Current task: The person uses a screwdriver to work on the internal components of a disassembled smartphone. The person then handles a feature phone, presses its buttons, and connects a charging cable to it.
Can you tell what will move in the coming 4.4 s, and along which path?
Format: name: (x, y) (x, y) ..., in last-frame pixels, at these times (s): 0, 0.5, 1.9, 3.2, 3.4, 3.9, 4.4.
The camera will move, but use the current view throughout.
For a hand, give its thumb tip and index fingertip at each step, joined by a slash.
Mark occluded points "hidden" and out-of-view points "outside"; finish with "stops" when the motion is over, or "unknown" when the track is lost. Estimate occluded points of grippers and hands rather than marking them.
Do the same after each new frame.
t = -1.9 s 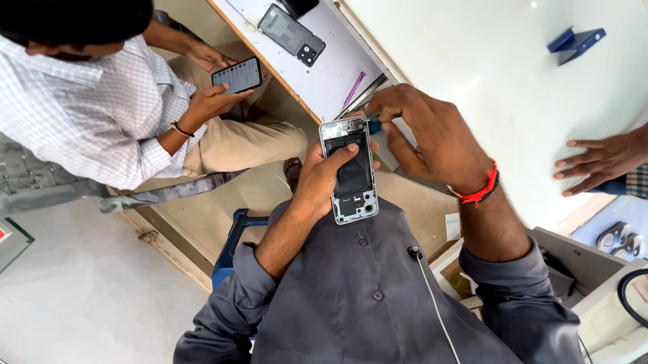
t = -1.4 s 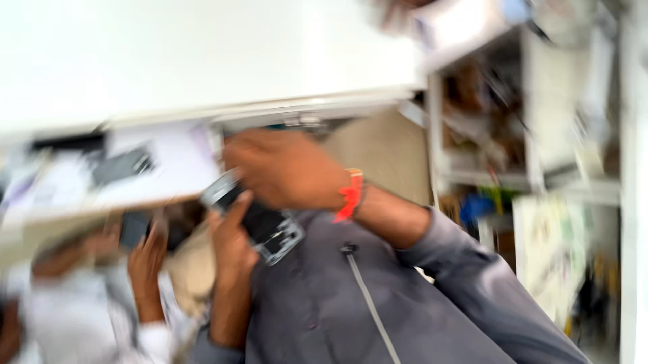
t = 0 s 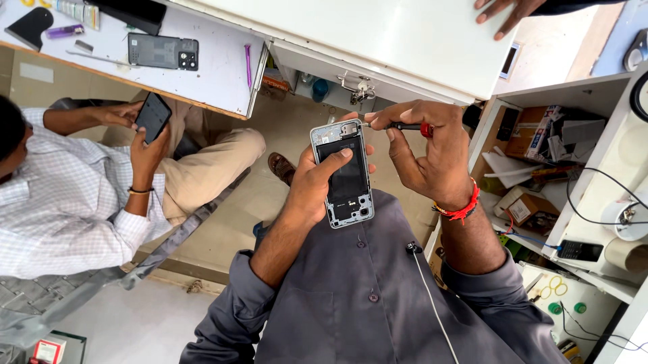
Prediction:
black screwdriver with red cap: (399, 126) (402, 121) hidden (335, 121) (335, 122) stops
left hand: (349, 152)/(352, 116) (352, 150)/(355, 114) (346, 149)/(352, 121) (334, 151)/(338, 125) (333, 151)/(338, 128) stops
right hand: (393, 127)/(411, 114) (399, 121)/(418, 107) (343, 123)/(368, 116) (332, 133)/(345, 115) (331, 132)/(338, 121) (338, 132)/(337, 131) (335, 143)/(340, 123)

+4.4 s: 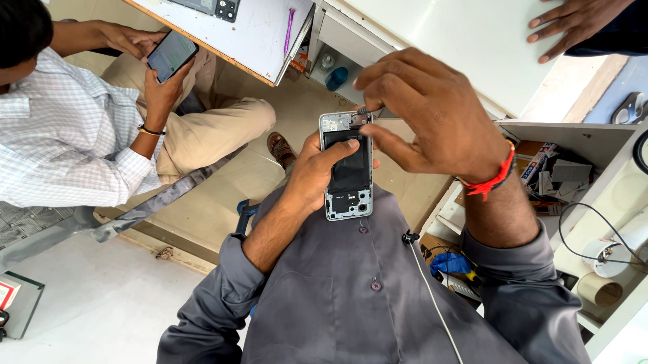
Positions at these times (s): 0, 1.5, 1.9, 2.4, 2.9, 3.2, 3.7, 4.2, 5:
disassembled smartphone: (346, 166) (346, 165) (346, 165) (346, 165) (340, 162) (327, 157) (294, 111) (273, 103) (251, 109)
black screwdriver with red cap: (375, 109) (391, 110) (388, 111) (396, 107) (391, 104) (376, 93) (331, 48) outside (309, 21)
left hand: (355, 142)/(364, 123) (354, 142)/(364, 124) (354, 143)/(363, 127) (353, 144)/(363, 117) (347, 142)/(355, 109) (331, 137)/(338, 104) (296, 93)/(301, 67) (272, 88)/(278, 73) (246, 85)/(249, 57)
right hand: (367, 126)/(380, 107) (390, 110)/(395, 105) (388, 111)/(391, 108) (391, 108)/(410, 91) (388, 108)/(407, 87) (374, 94)/(400, 73) (334, 47)/(352, 25) outside (304, 26)/outside

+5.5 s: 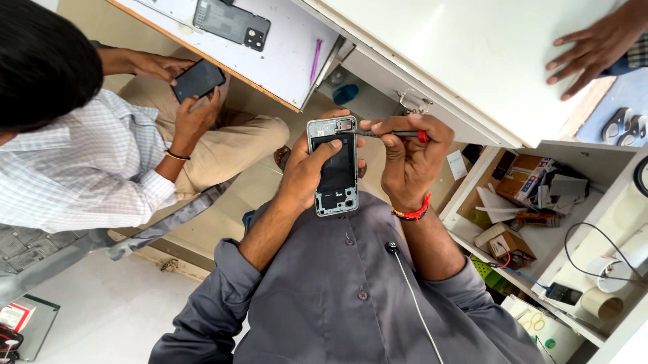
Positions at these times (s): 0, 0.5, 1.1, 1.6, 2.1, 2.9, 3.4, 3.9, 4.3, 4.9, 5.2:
disassembled smartphone: (333, 166) (350, 173) (347, 176) (347, 172) (347, 173) (345, 174) (345, 178) (343, 177) (342, 177) stops
black screwdriver with red cap: (389, 133) (393, 146) hidden hidden hidden (365, 135) (382, 129) (376, 123) (371, 123) (365, 127) (361, 129)
left hand: (338, 143)/(346, 113) (354, 150)/(360, 119) (348, 150)/(350, 127) (348, 149)/(350, 122) (349, 149)/(353, 124) (344, 147)/(350, 123) (344, 145)/(354, 128) (341, 144)/(349, 127) (340, 143)/(347, 125) (334, 143)/(340, 134) (334, 145)/(340, 131)
right hand: (388, 136)/(413, 119) (385, 145)/(405, 136) (355, 151)/(369, 136) (349, 141)/(360, 127) (358, 147)/(362, 138) (365, 136)/(362, 124) (387, 128)/(389, 117) (373, 126)/(385, 114) (367, 124)/(378, 113) (346, 152)/(345, 143) (333, 141)/(344, 138)

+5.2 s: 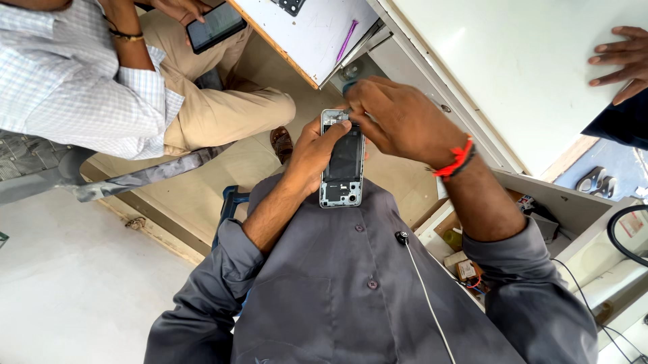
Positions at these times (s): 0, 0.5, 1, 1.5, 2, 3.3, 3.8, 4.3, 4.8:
disassembled smartphone: (342, 159) (344, 159) (345, 157) (343, 144) (344, 144) (343, 145) stops
black screwdriver with red cap: (383, 104) (377, 105) (382, 104) (369, 93) (376, 94) (374, 98) (372, 96) hidden hidden
left hand: (346, 123)/(354, 112) (349, 123)/(355, 120) (351, 121)/(362, 109) (350, 108)/(361, 98) (352, 108)/(361, 95) (355, 110)/(359, 110) (352, 110)/(357, 109) (349, 114)/(356, 113) (352, 117)/(361, 113)
right hand: (352, 109)/(364, 108) (356, 108)/(365, 99) (353, 107)/(373, 95) (361, 108)/(377, 89) (372, 101)/(388, 86) (364, 97)/(385, 91) (352, 91)/(379, 90) (349, 106)/(364, 92) (348, 103)/(366, 88)

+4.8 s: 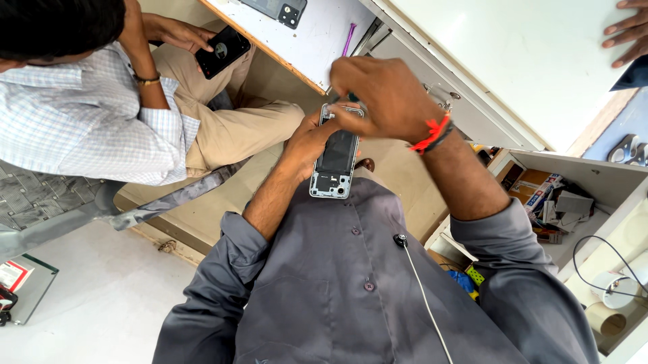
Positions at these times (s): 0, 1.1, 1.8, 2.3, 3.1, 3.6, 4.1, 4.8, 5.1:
left hand: (344, 119)/(353, 115) (350, 121)/(353, 122) (354, 121)/(361, 120) (355, 121)/(365, 117) (353, 119)/(358, 121) (346, 118)/(352, 114) (340, 118)/(346, 120) (341, 118)/(347, 120) (340, 117)/(341, 120)
right hand: (336, 107)/(351, 90) (342, 103)/(356, 93) (363, 105)/(368, 98) (368, 103)/(379, 97) (338, 104)/(357, 104) (331, 131)/(339, 111) (331, 120)/(338, 102) (314, 114)/(325, 98) (310, 108)/(329, 91)

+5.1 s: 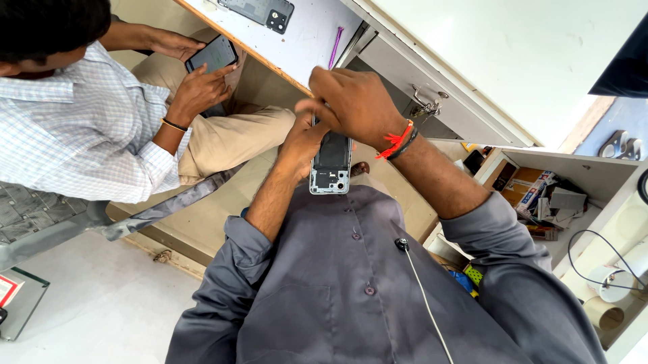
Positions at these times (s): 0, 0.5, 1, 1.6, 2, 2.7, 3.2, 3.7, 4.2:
black screwdriver with red cap: hidden hidden hidden (335, 92) (335, 90) (342, 80) (349, 71) (371, 65) (386, 88)
left hand: (335, 119)/(336, 121) (338, 115)/(345, 119) (338, 113)/(346, 118) (339, 110)/(349, 111) (338, 107)/(346, 108) (323, 105)/(346, 107) (320, 104)/(350, 104) (318, 105)/(349, 101) (317, 104)/(347, 95)
right hand: (304, 111)/(323, 94) (313, 106)/(334, 89) (316, 102)/(335, 86) (339, 94)/(337, 82) (339, 94)/(338, 82) (340, 82)/(348, 64) (347, 74)/(360, 50) (366, 70)/(382, 45) (382, 87)/(400, 67)

